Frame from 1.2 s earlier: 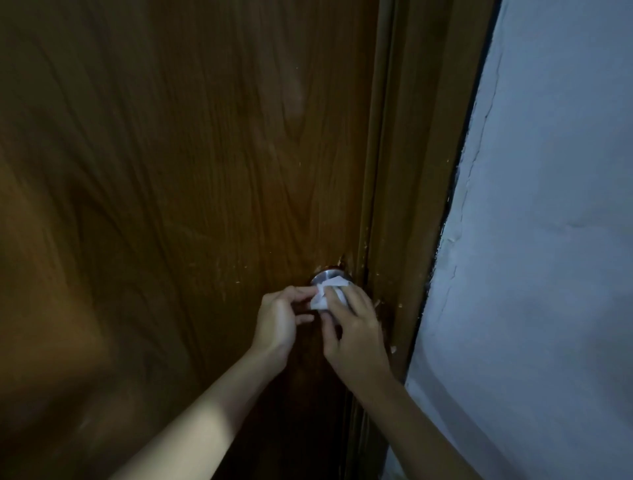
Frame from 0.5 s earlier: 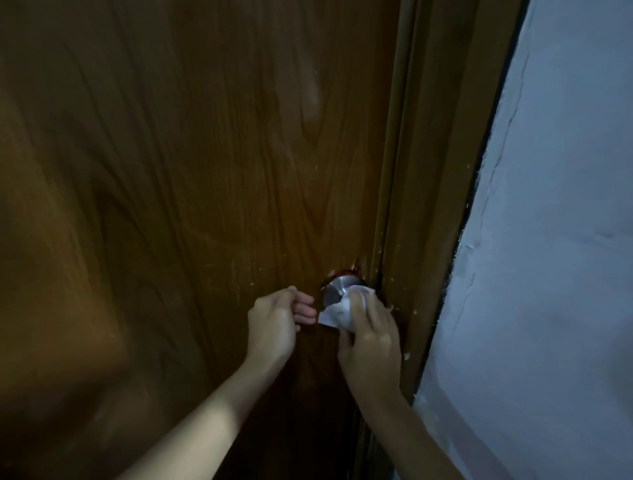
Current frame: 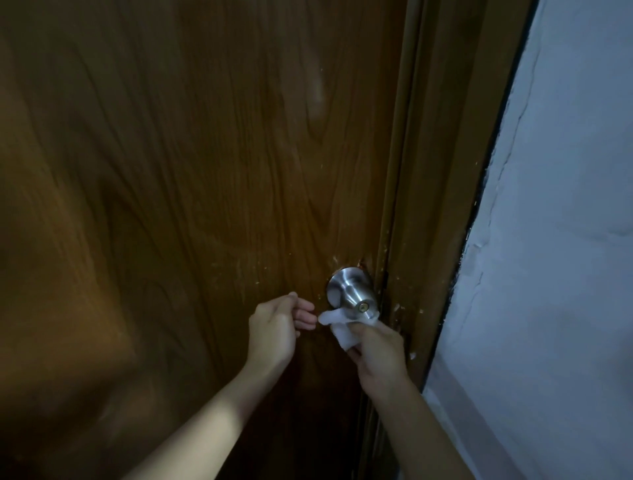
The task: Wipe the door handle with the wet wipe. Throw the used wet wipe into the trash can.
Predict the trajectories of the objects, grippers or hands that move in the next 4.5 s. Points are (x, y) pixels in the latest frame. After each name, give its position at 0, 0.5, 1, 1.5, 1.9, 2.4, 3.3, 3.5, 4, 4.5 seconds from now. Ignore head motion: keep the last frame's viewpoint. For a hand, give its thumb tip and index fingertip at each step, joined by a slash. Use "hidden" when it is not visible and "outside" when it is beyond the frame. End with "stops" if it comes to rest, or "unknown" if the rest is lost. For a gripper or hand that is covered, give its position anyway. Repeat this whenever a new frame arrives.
white wet wipe: (345, 325) (363, 316) (350, 301) (349, 304) (362, 311) (353, 299) outside outside hidden hidden
left hand: (290, 291)/(316, 308) (295, 297)/(322, 316) (304, 299)/(331, 317) (285, 305)/(311, 323) (284, 313)/(311, 330) (293, 324)/(322, 342) (339, 453)/(352, 466) outside unknown
right hand: (344, 331)/(341, 318) (356, 318)/(360, 295) (358, 332)/(338, 301) (360, 308)/(350, 293) (355, 312)/(363, 286) (355, 337)/(339, 319) outside outside unknown

